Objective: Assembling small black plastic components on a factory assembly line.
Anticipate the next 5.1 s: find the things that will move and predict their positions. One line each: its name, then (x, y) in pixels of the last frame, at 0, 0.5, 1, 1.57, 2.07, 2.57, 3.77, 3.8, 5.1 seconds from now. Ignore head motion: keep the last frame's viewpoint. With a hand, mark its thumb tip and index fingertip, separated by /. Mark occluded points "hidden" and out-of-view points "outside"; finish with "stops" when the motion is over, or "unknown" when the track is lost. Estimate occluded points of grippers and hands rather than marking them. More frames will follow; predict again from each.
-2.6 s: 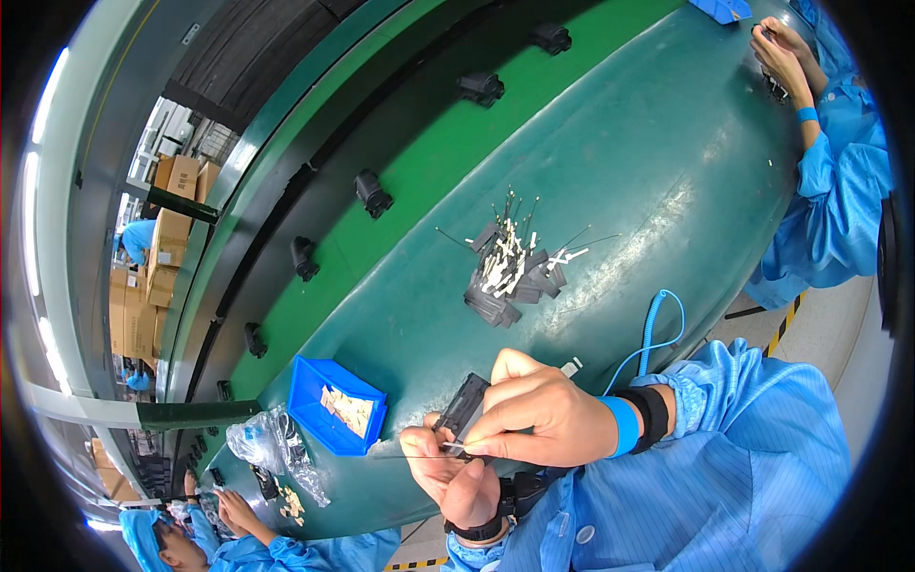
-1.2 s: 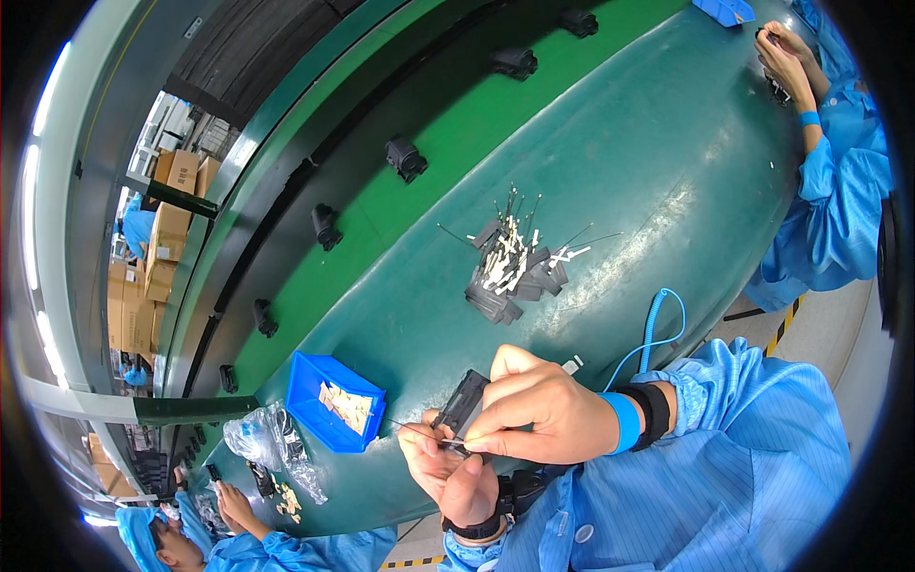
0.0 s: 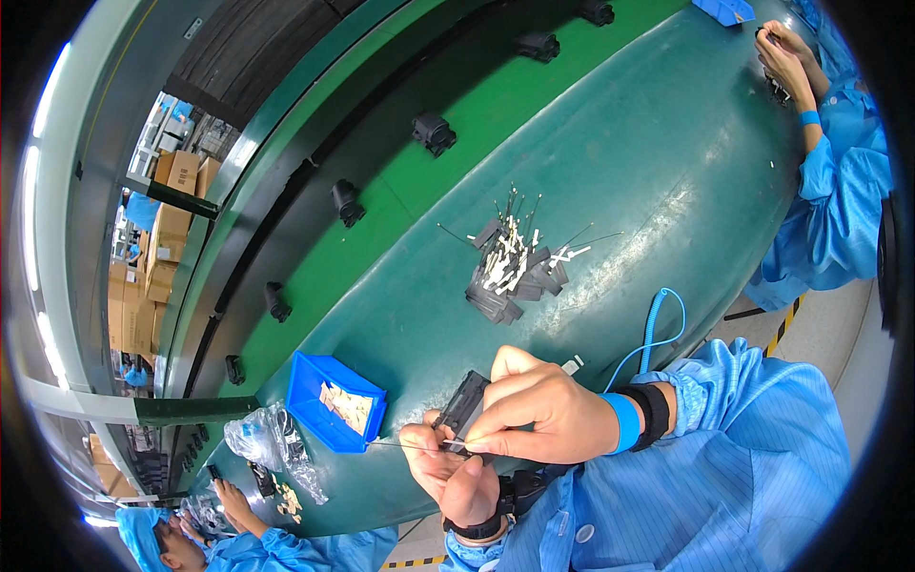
black plastic housing: (463, 410) (464, 410) (465, 411) (465, 413) (464, 414) (467, 418) (472, 422) (472, 422) (481, 422)
left hand: (474, 463)/(428, 441) (476, 462)/(429, 440) (476, 459)/(432, 441) (476, 458)/(433, 449) (476, 457)/(431, 452) (469, 455)/(429, 444) (465, 455)/(429, 454) (465, 455)/(429, 454) (468, 454)/(442, 458)
right hand: (479, 449)/(471, 443) (479, 448)/(471, 442) (481, 444)/(485, 445) (480, 446)/(485, 446) (478, 447)/(481, 446) (485, 432)/(468, 416) (503, 438)/(472, 390) (503, 438)/(473, 390) (506, 436)/(480, 399)

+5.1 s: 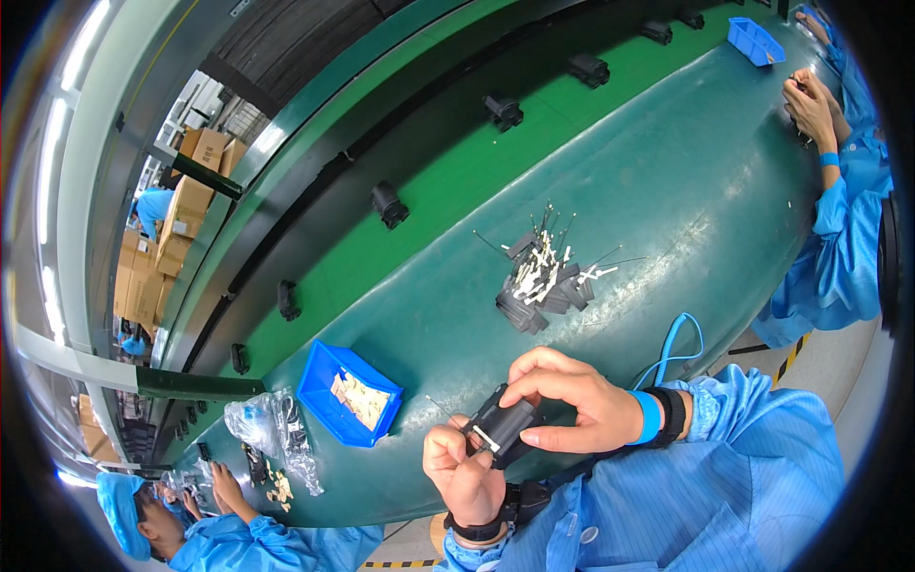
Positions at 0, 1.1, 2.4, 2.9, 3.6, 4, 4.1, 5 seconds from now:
black plastic housing: (503, 425) (531, 416) (440, 420) (426, 424) (385, 446) (369, 484) (359, 487) (377, 485)
flex antenna with wire and white tag: (485, 439) (495, 427) (454, 419) (454, 421) (438, 427) (415, 457) (408, 461) (430, 448)
tan adhesive backing paper: hidden hidden (489, 443) (488, 432) (474, 433) (309, 412) hidden hidden
left hand: (486, 455)/(459, 457) (521, 454)/(469, 444) (478, 446)/(441, 430) (501, 440)/(439, 436) (481, 448)/(425, 442) (452, 469)/(410, 470) (445, 469)/(404, 476) (484, 460)/(428, 457)
right hand: (528, 440)/(506, 401) (507, 435)/(488, 410) (509, 467)/(494, 463) (501, 435)/(493, 423) (485, 431)/(488, 422) (324, 390)/(319, 384) (337, 388)/(330, 385) (453, 454)/(440, 420)

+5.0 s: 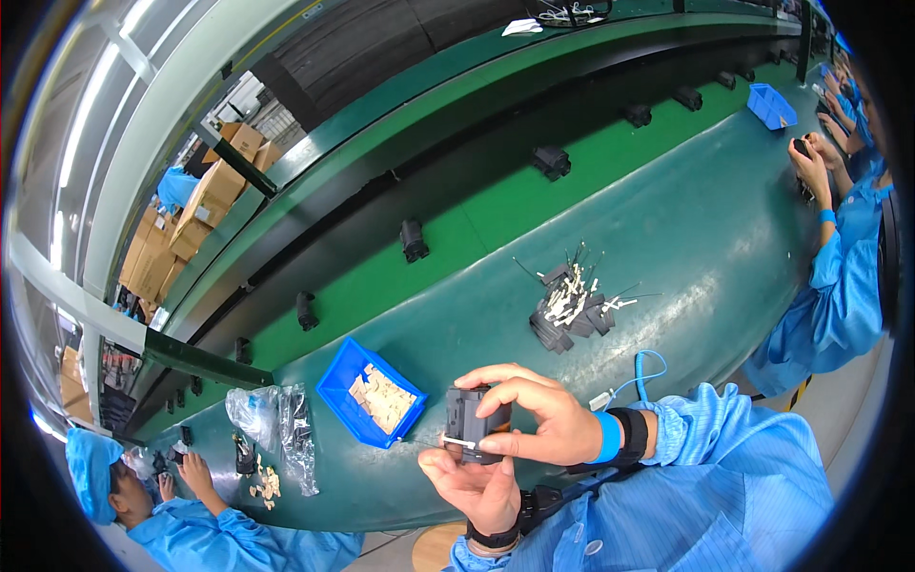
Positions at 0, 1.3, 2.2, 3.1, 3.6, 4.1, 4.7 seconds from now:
black plastic housing: (478, 423) (556, 374) (618, 143) stops
flex antenna with wire and white tag: (462, 443) (504, 382) hidden hidden hidden hidden hidden
flex antenna with wire and white tag: hidden hidden hidden hidden (550, 274) (547, 427) (532, 448)
tan adhesive backing paper: hidden hidden hidden hidden hidden (554, 426) (538, 447)
left hand: (510, 460)/(453, 457) (506, 393)/(476, 364) (486, 373)/(463, 344) (486, 443)/(478, 422) (498, 442)/(491, 421) (533, 460)/(555, 452) (538, 463)/(548, 454)
right hand: (487, 448)/(481, 411) (540, 370)/(515, 339) (557, 334)/(559, 321) (557, 292)/(557, 287) (556, 266)/(551, 259) (575, 466)/(566, 452) (562, 448)/(556, 436)

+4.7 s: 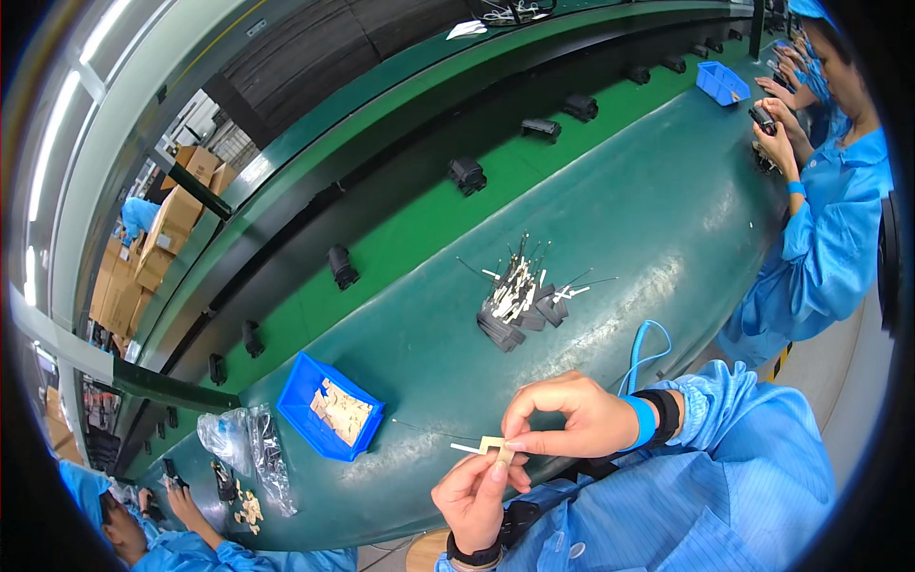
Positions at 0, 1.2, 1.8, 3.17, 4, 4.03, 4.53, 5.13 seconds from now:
flex antenna with wire and white tag: (490, 449) (462, 472) (385, 489) (447, 474) (460, 455) (461, 455) (473, 425) (507, 385)
tan adhesive backing paper: (496, 448) (438, 464) hidden hidden hidden hidden hidden hidden
left hand: (500, 463)/(511, 454) (464, 483)/(466, 474) (393, 504)/(386, 482) (453, 481)/(432, 477) (456, 464)/(450, 460) (456, 465)/(450, 460) outside/(330, 560) outside
right hand: (519, 447)/(512, 434) (446, 455)/(452, 450) (301, 382)/(303, 377) (464, 476)/(461, 467) (473, 449)/(466, 439) (473, 449)/(466, 440) (482, 415)/(482, 411) (514, 377)/(515, 373)

